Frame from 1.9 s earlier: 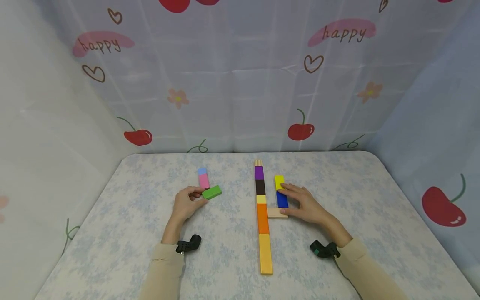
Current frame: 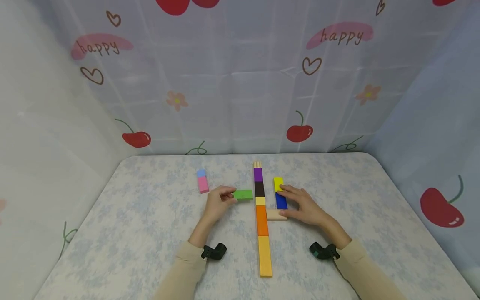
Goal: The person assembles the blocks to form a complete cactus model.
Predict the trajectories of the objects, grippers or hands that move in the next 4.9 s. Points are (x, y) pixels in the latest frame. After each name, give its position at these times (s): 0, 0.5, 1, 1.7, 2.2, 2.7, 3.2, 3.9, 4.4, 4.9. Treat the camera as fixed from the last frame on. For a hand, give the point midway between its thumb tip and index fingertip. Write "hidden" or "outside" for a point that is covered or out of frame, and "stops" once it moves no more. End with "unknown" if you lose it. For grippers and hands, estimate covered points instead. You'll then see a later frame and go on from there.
left hand: (239, 195) (240, 197) (242, 198) (242, 198) (243, 198) (242, 197) (217, 182) (202, 183) stops

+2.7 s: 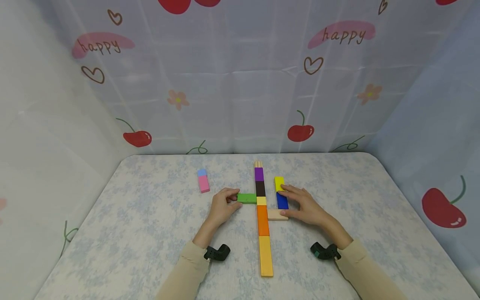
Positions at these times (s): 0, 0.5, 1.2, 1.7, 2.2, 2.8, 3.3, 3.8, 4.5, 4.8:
pink rectangular block: (204, 183) (204, 183) (204, 183) (205, 184) (205, 184) (208, 184) (230, 182) (236, 184) stops
left hand: (243, 196) (218, 182) (203, 183) (204, 184) (204, 184) (208, 183) (228, 182) (236, 183) stops

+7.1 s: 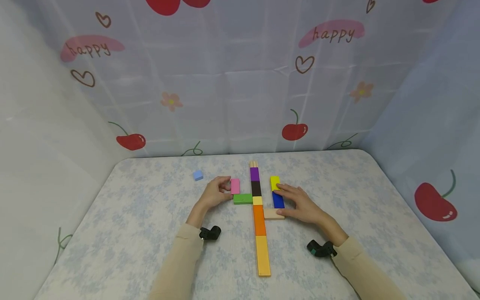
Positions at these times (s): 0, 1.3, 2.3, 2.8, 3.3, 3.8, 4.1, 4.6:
small light blue block: (197, 175) (197, 175) (198, 174) (218, 169) (233, 172) (234, 174) (235, 174) hidden
left hand: (234, 186) (196, 174) (198, 174) (218, 169) (233, 172) stops

